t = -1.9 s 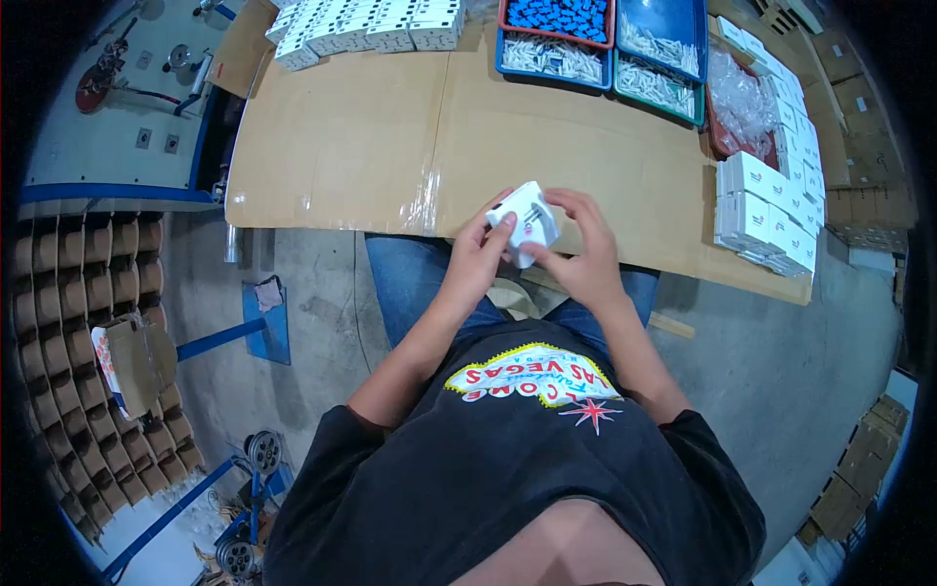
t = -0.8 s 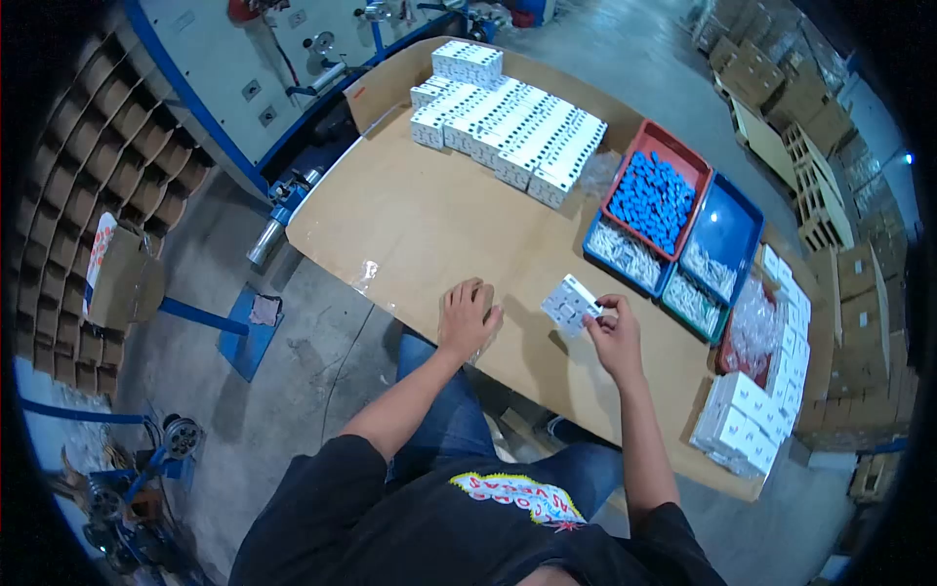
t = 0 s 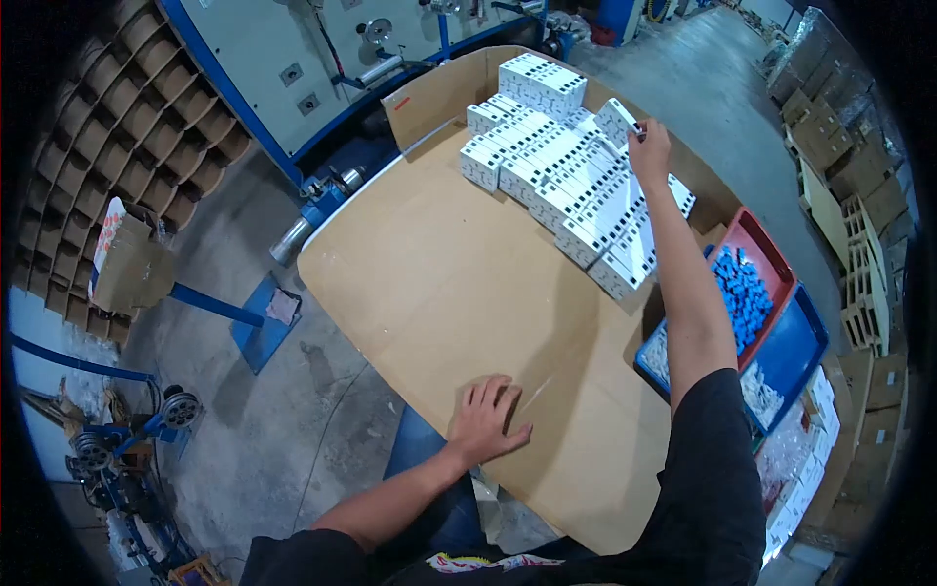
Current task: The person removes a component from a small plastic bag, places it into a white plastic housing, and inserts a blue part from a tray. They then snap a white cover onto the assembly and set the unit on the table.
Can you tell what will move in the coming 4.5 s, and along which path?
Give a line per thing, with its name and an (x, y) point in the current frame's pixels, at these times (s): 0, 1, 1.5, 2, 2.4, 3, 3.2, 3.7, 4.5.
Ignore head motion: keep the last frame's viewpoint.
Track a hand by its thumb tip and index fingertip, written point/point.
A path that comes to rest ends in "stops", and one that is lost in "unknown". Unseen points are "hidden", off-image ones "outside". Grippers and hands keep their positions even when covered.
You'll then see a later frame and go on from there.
small white printed box: (618, 123) (598, 103) stops
small white printed box: (742, 573) (742, 573) (742, 573) (742, 573) (742, 573) (742, 573) (750, 568) (782, 581) hidden
left hand: (528, 425)/(516, 389) (532, 424)/(520, 388) (529, 428)/(519, 392) (525, 426)/(521, 398) (518, 417)/(519, 395) (520, 420)/(520, 400) (521, 421)/(522, 402) (522, 422)/(522, 400) (520, 470)/(532, 452)
right hand: (631, 131)/(638, 126) (611, 107)/(618, 104) (584, 390)/(584, 387) (595, 541)/(596, 535) (698, 576)/(705, 572) (764, 561)/(763, 566) (763, 553)/(760, 561) (778, 583)/outside unknown

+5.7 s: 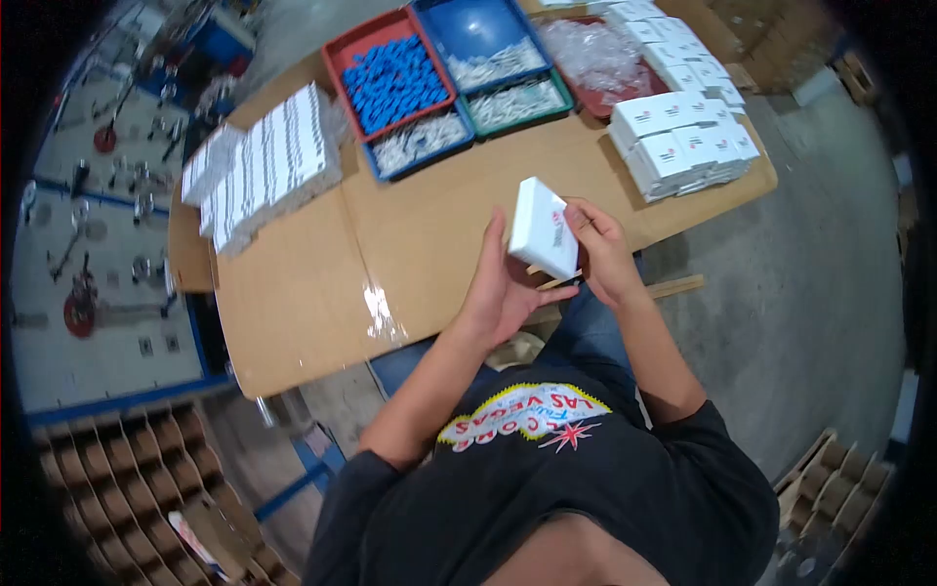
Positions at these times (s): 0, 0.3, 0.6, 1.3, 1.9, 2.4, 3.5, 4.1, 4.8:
small white printed box: (543, 230) (516, 252) (496, 258) (503, 267) (502, 273) (499, 277) (492, 273) (497, 270) (481, 268)
left hand: (492, 215)/(542, 219) (482, 233)/(519, 229) (464, 248)/(501, 236) (476, 264)/(503, 249) (467, 256)/(504, 254) (468, 264)/(502, 262) (465, 271)/(470, 234) (465, 261)/(506, 262) (469, 282)/(453, 238)
right hand: (571, 206)/(551, 206) (523, 239)/(518, 203) (483, 297)/(476, 230) (499, 308)/(482, 243) (486, 315)/(483, 243) (494, 315)/(483, 251) (483, 321)/(493, 232) (488, 312)/(480, 245) (483, 317)/(478, 240)

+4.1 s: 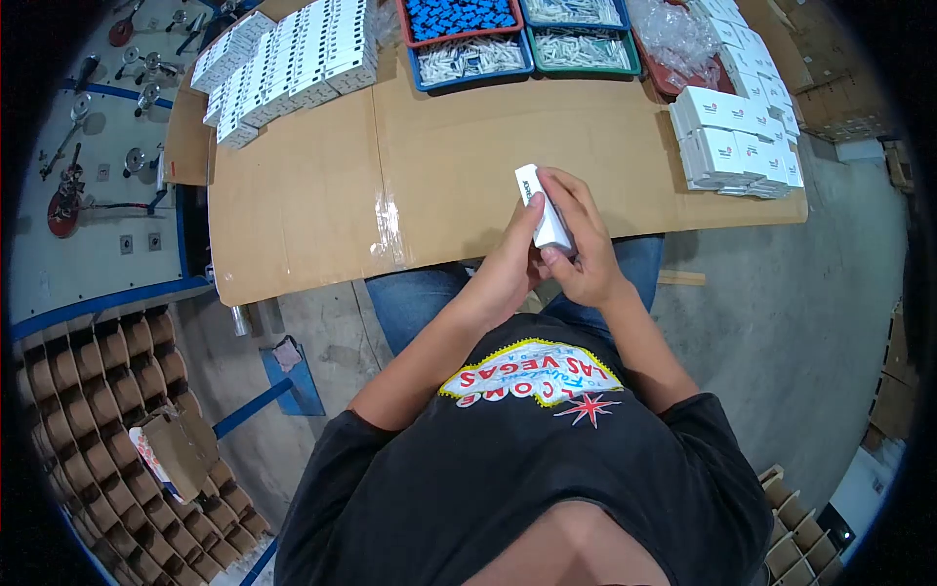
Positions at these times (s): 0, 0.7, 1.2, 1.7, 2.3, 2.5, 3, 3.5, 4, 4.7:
small white printed box: (543, 209) (528, 203) (523, 221) (523, 217) (519, 212) (521, 214) (524, 218) (529, 211) (520, 215) (522, 218)
left hand: (525, 190)/(561, 203) (527, 213)/(513, 162) (475, 177)/(535, 190) (501, 187)/(537, 192) (497, 191)/(538, 203) (506, 198)/(530, 196) (507, 201)/(533, 200) (493, 192)/(509, 173) (505, 198)/(538, 201) (508, 205)/(538, 209)
right hand: (540, 251)/(546, 176) (533, 256)/(552, 169) (523, 250)/(521, 197) (516, 252)/(521, 181) (529, 243)/(523, 179) (535, 243)/(526, 181) (550, 243)/(527, 187) (524, 229)/(524, 176) (519, 238)/(521, 187) (529, 236)/(525, 194)

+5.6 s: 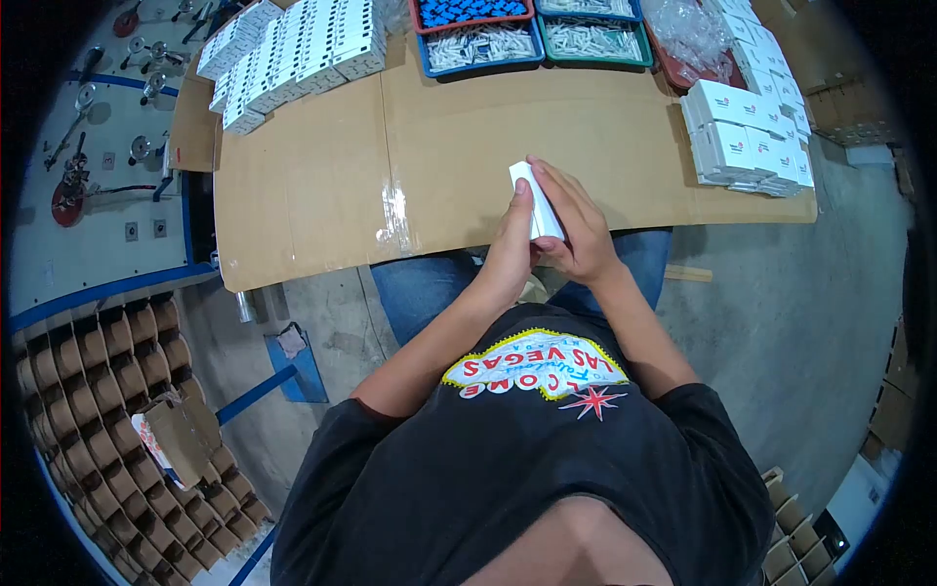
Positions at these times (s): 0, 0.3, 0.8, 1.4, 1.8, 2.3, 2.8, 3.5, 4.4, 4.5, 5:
small white printed box: (536, 202) (534, 207) (530, 195) (523, 198) (521, 197) (549, 203) (532, 212) (520, 195) (511, 189) (516, 193) (531, 191)
left hand: (521, 181)/(551, 184) (519, 187)/(548, 193) (528, 195)/(507, 159) (549, 228)/(497, 161) (543, 225)/(491, 162) (555, 252)/(567, 205) (477, 175)/(540, 185) (508, 189)/(534, 187) (501, 184)/(508, 163) (516, 194)/(506, 163) (517, 198)/(510, 162)
right hand: (528, 241)/(535, 171) (550, 240)/(541, 172) (533, 224)/(536, 165) (549, 227)/(538, 178) (546, 224)/(529, 178) (571, 245)/(565, 190) (548, 257)/(542, 195) (535, 217)/(527, 178) (544, 210)/(523, 172) (549, 208)/(529, 168) (539, 214)/(539, 156)

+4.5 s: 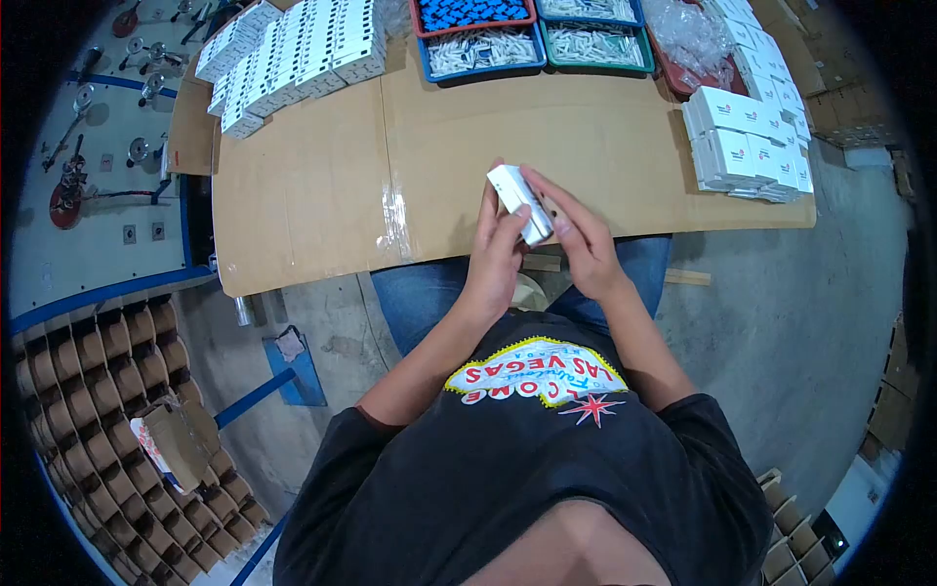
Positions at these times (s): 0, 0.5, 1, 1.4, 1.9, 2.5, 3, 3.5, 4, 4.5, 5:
small white printed box: (520, 204) (535, 202) (522, 204) (530, 207) (534, 189) (550, 192) (547, 197) (490, 171) (491, 169) (497, 192) (491, 187)
left hand: (519, 205)/(509, 172) (521, 210)/(512, 171) (509, 193)/(547, 205) (514, 195)/(552, 205) (550, 227)/(506, 157) (572, 253)/(517, 154) (572, 264)/(507, 159) (473, 178)/(471, 138) (454, 166)/(512, 159) (472, 170)/(519, 174) (468, 172)/(511, 174)
right hand: (553, 219)/(533, 179) (543, 226)/(543, 166) (523, 239)/(527, 181) (544, 231)/(537, 182) (553, 213)/(542, 166) (560, 222)/(550, 160) (586, 226)/(551, 163) (532, 227)/(534, 154) (527, 211)/(518, 163) (516, 221)/(506, 183) (507, 219)/(496, 167)

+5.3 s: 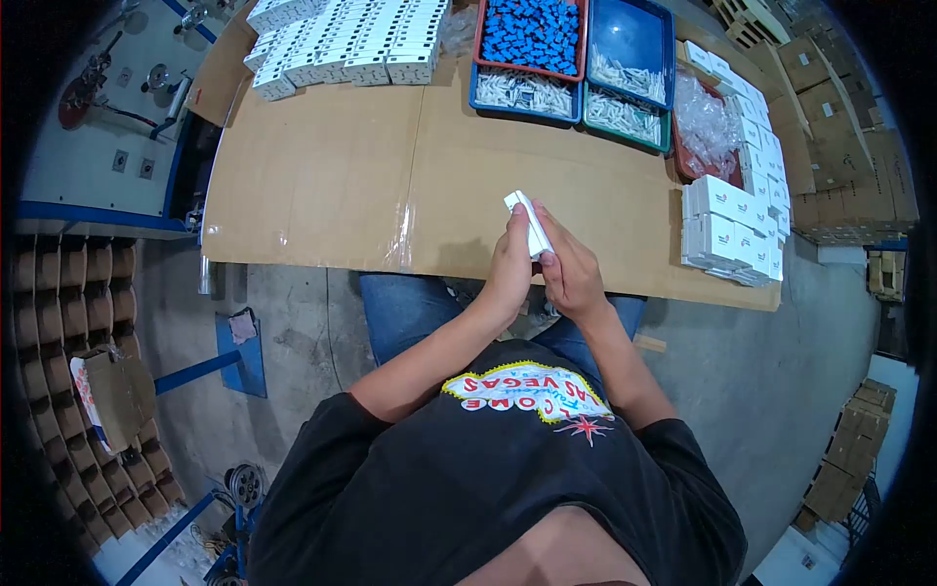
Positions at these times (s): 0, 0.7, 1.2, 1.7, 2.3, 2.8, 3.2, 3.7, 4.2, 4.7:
small white printed box: (529, 226) (546, 229) (564, 224) (550, 229) (546, 238) (523, 238) (531, 243) (527, 236) (537, 238) (539, 247)
left hand: (513, 208)/(542, 223) (530, 210)/(548, 211) (576, 268)/(546, 182) (535, 208)/(558, 213) (527, 220)/(547, 205) (505, 218)/(535, 218) (524, 223)/(527, 203) (521, 228)/(523, 202) (526, 225)/(530, 199) (527, 214)/(555, 236)
right hand: (542, 249)/(541, 209) (571, 250)/(564, 211) (573, 252)/(580, 198) (549, 266)/(561, 201) (567, 273)/(562, 211) (534, 272)/(536, 214) (528, 264)/(537, 224) (533, 263)/(538, 222) (543, 257)/(554, 215) (530, 267)/(546, 215)

